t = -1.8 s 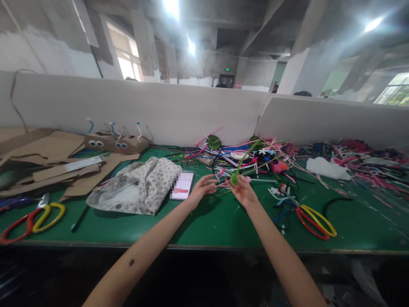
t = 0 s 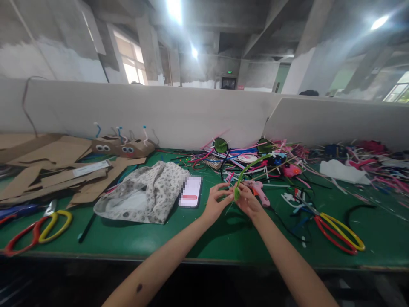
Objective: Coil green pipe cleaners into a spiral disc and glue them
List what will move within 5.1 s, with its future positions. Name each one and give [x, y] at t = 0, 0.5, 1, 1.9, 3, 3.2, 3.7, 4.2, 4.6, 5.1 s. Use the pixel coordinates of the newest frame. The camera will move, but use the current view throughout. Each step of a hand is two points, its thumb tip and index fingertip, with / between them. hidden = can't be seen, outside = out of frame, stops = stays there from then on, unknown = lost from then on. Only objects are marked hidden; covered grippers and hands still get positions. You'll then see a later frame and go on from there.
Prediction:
green pipe cleaner spiral disc: [236, 194] [244, 192] [276, 185] [265, 185] [261, 185] [261, 183] [264, 184] stops
left hand: [233, 196]/[234, 195] [226, 190]/[227, 192] [219, 185]/[218, 180] [235, 204]/[231, 203] [232, 199]/[229, 187] [216, 205]/[213, 193] [217, 215]/[212, 206] [213, 217]/[204, 200] [209, 211]/[203, 199] [210, 212]/[205, 203]
right hand: [238, 184]/[232, 183] [243, 189]/[243, 185] [271, 185]/[275, 182] [263, 182]/[264, 183] [261, 181]/[260, 183] [261, 181]/[261, 183] [263, 181]/[263, 182] stops

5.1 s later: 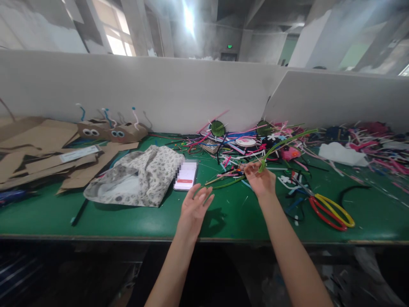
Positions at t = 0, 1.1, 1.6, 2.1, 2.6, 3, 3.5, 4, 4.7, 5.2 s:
left hand: [203, 196]/[198, 186] [205, 203]/[203, 188] [212, 202]/[210, 191] [212, 204]/[209, 195] [212, 207]/[210, 191] [217, 206]/[214, 191] [221, 209]/[214, 195] [221, 204]/[215, 194] [223, 207]/[216, 200] [222, 206]/[216, 202]

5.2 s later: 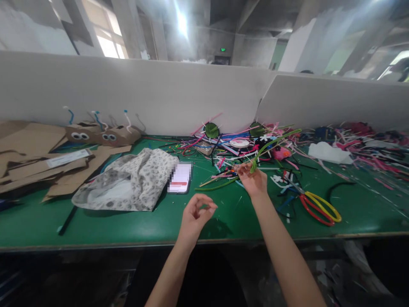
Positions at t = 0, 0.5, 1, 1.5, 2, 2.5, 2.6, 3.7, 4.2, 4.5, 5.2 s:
green pipe cleaner spiral disc: [253, 166] [251, 166] [250, 166] [251, 166] [250, 167] [250, 167] [250, 166] [215, 206] [217, 226] [217, 236] [215, 236]
left hand: [215, 207]/[210, 203] [214, 208]/[206, 200] [212, 206]/[205, 196] [215, 209]/[205, 203] [212, 205]/[204, 205] [216, 210]/[206, 200] [220, 214]/[210, 195] [214, 211]/[212, 197] [217, 237]/[216, 218] [217, 250]/[218, 225] [202, 214]/[205, 217]
right hand: [251, 164]/[252, 165] [251, 163]/[251, 165] [250, 163]/[251, 164] [251, 163]/[251, 164] [252, 161]/[250, 164] [254, 160]/[247, 160] [252, 162]/[250, 164] [223, 204]/[230, 201] [222, 226]/[231, 203] [225, 235]/[228, 216] [222, 234]/[228, 220]

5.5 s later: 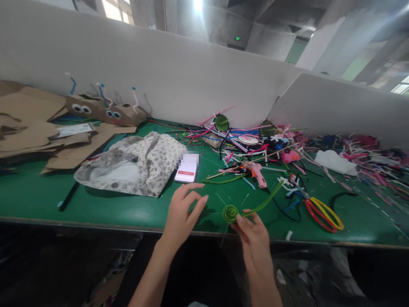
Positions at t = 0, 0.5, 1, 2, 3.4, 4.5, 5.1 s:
green pipe cleaner spiral disc: [230, 213] [223, 213] [224, 214] [226, 210] [225, 219] [228, 225] [230, 213]
left hand: [207, 200]/[205, 205] [224, 219]/[227, 208] [227, 220]/[229, 208] [227, 214]/[229, 205] [225, 226]/[231, 211] [229, 232]/[236, 219] [227, 221]/[240, 217]
right hand: [237, 217]/[244, 212] [236, 214]/[237, 215] [279, 226]/[286, 225] [235, 210]/[232, 207] [254, 223]/[246, 216] [248, 213]/[249, 213] [241, 206]/[240, 207]

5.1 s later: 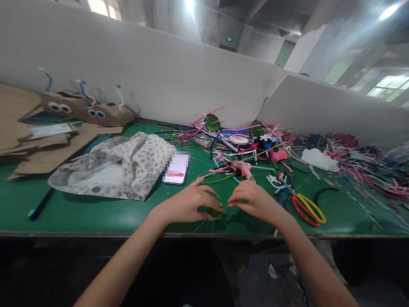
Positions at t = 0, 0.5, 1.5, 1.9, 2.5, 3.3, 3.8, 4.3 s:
green pipe cleaner spiral disc: [218, 213] [217, 215] [219, 218] [219, 218] [220, 217] [206, 231] [202, 220] [206, 220]
left hand: [214, 222]/[227, 217] [212, 218]/[222, 213] [216, 221]/[222, 215] [210, 230]/[225, 215] [212, 217]/[221, 211] [199, 232]/[208, 223] [203, 220]/[205, 213] [208, 221]/[207, 214]
right hand: [229, 206]/[228, 207] [231, 222]/[224, 225] [235, 222]/[230, 224] [230, 217]/[224, 217] [231, 219]/[222, 215] [224, 235]/[223, 238] [218, 226]/[217, 228] [216, 235]/[211, 235]

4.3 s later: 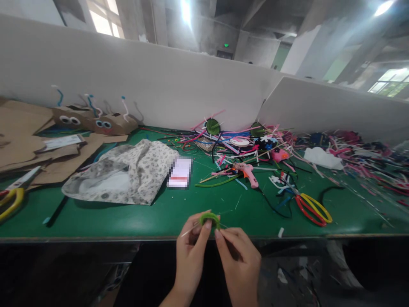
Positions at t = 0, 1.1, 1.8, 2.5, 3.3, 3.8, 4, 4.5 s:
green pipe cleaner spiral disc: [210, 221] [225, 211] [210, 214] [206, 210] [205, 213] [202, 212] [202, 214] [201, 216]
left hand: [212, 222]/[210, 215] [214, 231]/[214, 205] [219, 215]/[218, 223] [210, 210]/[217, 207] [207, 209]/[213, 199] [202, 205]/[210, 200] [203, 207]/[210, 201] [201, 209]/[208, 203]
right hand: [220, 235]/[215, 235] [233, 210]/[233, 212] [218, 207]/[219, 209] [229, 199]/[230, 201] [222, 212]/[222, 216] [218, 230]/[213, 232] [219, 233]/[213, 232] [211, 247]/[207, 237]

